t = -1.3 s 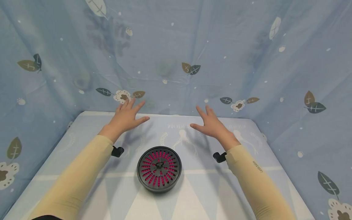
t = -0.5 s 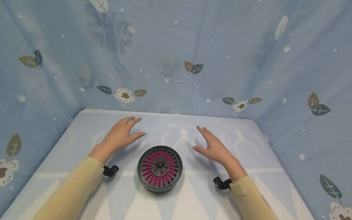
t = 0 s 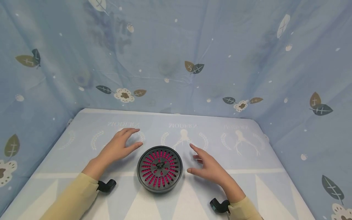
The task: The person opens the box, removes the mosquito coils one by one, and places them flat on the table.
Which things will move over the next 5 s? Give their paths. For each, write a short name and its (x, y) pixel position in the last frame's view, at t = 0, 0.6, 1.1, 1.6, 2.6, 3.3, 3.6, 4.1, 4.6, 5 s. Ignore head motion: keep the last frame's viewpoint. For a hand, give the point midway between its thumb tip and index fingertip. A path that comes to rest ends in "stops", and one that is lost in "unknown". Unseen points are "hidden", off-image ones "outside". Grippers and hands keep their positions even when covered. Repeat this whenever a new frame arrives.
black slotted round lid: (159, 167) (159, 167) (159, 167) (160, 168) (160, 166) (141, 146) (130, 140) (123, 140) (119, 139) (116, 139)
left hand: (139, 137) (145, 142) (153, 148) (162, 166) (161, 164) (140, 144) (130, 137) (122, 137) (118, 136) (114, 136)
right hand: (187, 157) (179, 170) (176, 172) stops

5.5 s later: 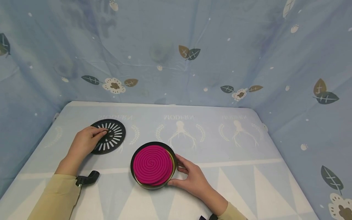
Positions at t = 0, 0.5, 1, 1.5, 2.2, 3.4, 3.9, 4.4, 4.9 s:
left hand: (103, 132) (103, 131) (121, 144) (130, 165) (134, 167) stops
right hand: (170, 169) (169, 169) (170, 168) (170, 168) (170, 168) (175, 153) (159, 150) (154, 150) (155, 152)

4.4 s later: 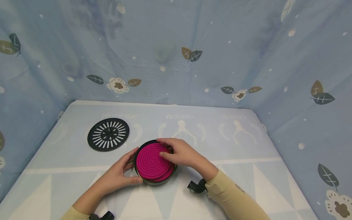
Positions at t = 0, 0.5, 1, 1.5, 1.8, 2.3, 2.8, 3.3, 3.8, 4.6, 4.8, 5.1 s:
magenta spiral mosquito coil: (154, 161) (154, 161) (155, 162) (155, 163) (156, 163) (156, 163) (156, 163) (161, 156) (169, 145) (179, 135) (180, 133) (182, 130)
right hand: (157, 147) (158, 149) (160, 148) (160, 147) (162, 147) (165, 151) (165, 152) (170, 146) (179, 137) (188, 129) (190, 128) (192, 125)

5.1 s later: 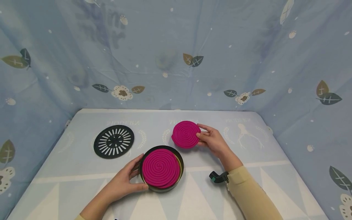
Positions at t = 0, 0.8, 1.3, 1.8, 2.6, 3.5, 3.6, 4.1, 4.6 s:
magenta spiral mosquito coil: (186, 134) (189, 129) (189, 126) stops
right hand: (195, 129) (198, 125) (198, 122) (197, 121) (197, 121) (201, 122) stops

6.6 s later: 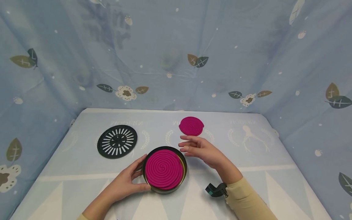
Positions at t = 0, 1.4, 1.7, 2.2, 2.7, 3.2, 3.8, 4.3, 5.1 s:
right hand: (181, 143) (171, 151) (172, 151) (172, 150) (172, 149) (174, 151) (173, 156) (171, 160) (173, 160)

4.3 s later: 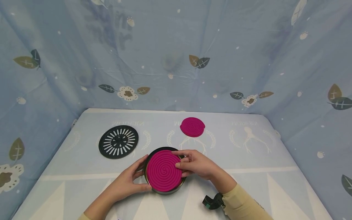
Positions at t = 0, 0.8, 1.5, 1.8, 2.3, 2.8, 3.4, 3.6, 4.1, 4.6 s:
magenta spiral mosquito coil: (164, 171) (165, 170) (174, 160) (182, 154) (190, 149) (197, 145) (204, 140) (207, 138) (213, 134) (218, 130)
right hand: (172, 161) (174, 160) (184, 151) (192, 147) (200, 143) (207, 140) (214, 136) (217, 135) (223, 132) (228, 129)

